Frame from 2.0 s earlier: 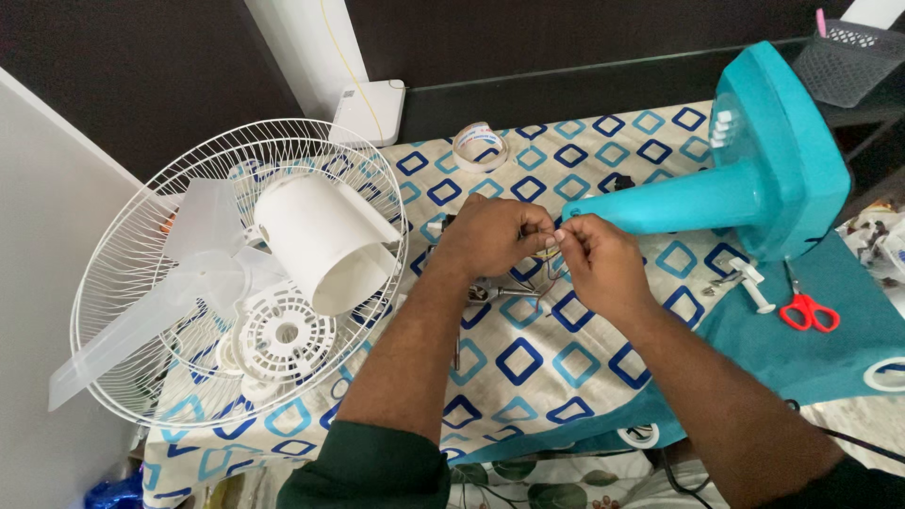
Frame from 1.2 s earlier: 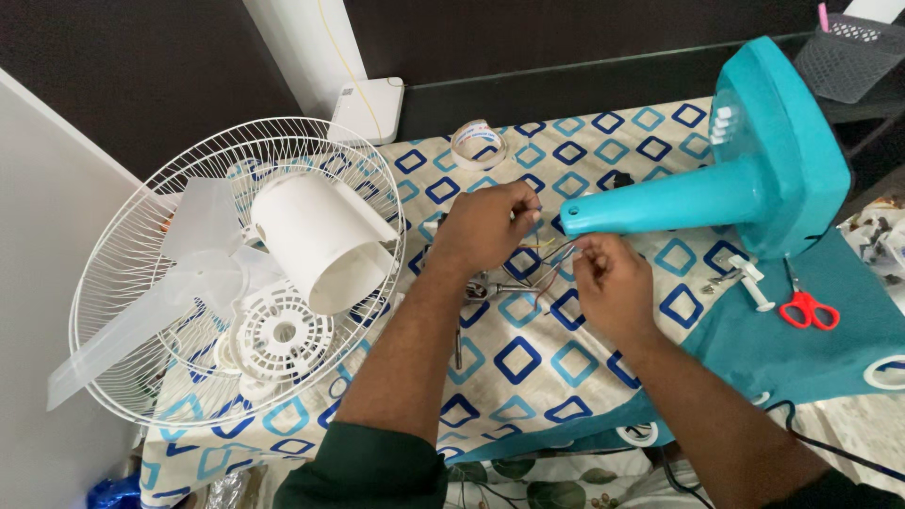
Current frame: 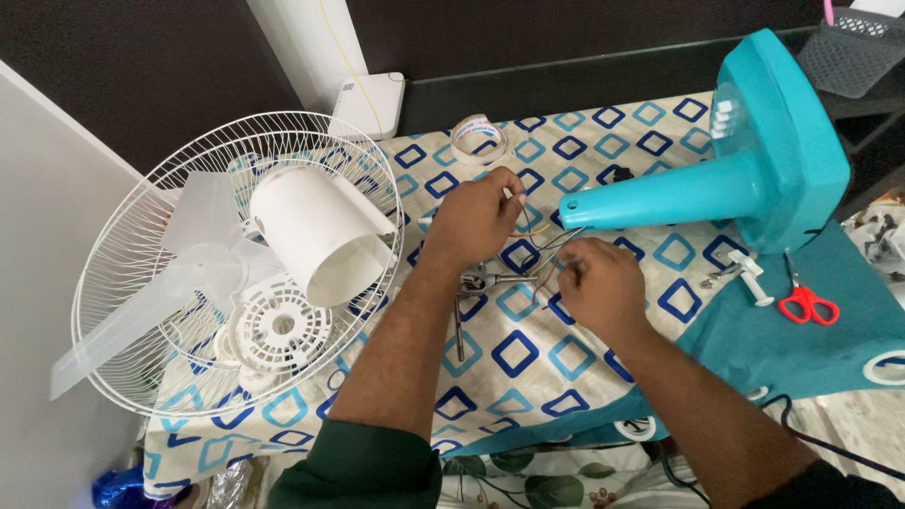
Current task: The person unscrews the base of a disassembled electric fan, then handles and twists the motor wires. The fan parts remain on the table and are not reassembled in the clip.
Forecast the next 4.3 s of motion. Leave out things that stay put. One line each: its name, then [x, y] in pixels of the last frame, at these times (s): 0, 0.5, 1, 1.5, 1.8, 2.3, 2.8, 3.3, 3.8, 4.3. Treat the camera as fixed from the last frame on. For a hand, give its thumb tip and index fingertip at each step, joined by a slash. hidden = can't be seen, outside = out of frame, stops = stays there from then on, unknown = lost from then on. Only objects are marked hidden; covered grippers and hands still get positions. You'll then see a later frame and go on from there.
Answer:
left hand: [523, 199]/[515, 197] [524, 207]/[519, 202] [524, 228]/[520, 223] [526, 234]/[521, 228] [525, 234]/[520, 231] [529, 231]/[525, 226] [529, 230]/[526, 224] [529, 225]/[533, 208] [536, 235]/[537, 230] [541, 240]/[542, 233]
right hand: [566, 269]/[562, 255] [569, 263]/[557, 226] [558, 252]/[549, 238] [563, 257]/[560, 247] [565, 255]/[563, 245] [563, 254]/[568, 243] [572, 246]/[567, 230] [565, 240]/[570, 240] [556, 244]/[560, 239] [558, 245]/[558, 242]

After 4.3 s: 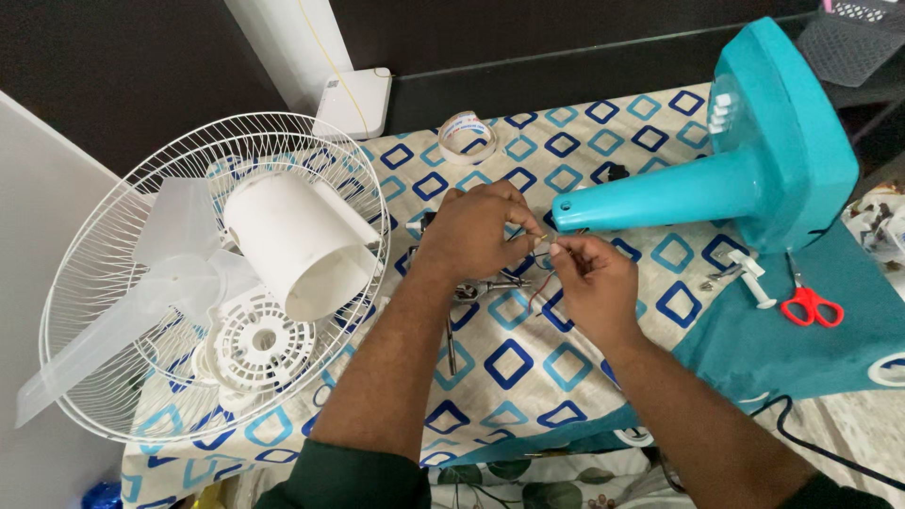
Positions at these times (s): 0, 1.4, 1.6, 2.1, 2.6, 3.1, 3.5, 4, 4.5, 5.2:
left hand: [532, 247]/[533, 239] [537, 257]/[532, 251] [537, 258]/[533, 250] [538, 261]/[539, 254] stops
right hand: [552, 250]/[552, 248] [548, 253]/[546, 231] [550, 250]/[546, 233] [549, 247]/[552, 247] [556, 249]/[569, 226] [554, 252]/[559, 235] [552, 253]/[554, 238] [554, 255]/[556, 243] [557, 246]/[546, 256] [560, 254]/[559, 254]

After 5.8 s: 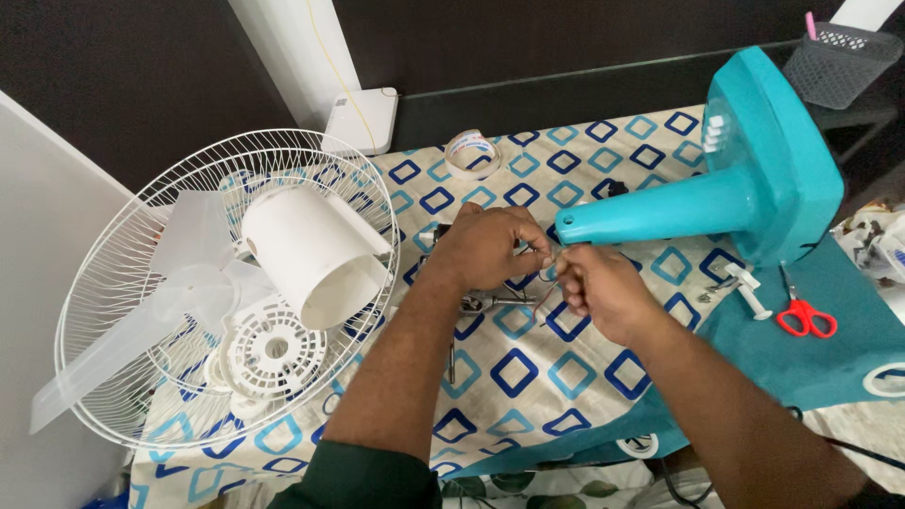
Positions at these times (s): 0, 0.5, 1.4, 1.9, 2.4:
right hand: [570, 256]/[567, 270] [559, 266]/[561, 255] [562, 266]/[567, 248] [556, 261]/[556, 271] [560, 265]/[561, 252]

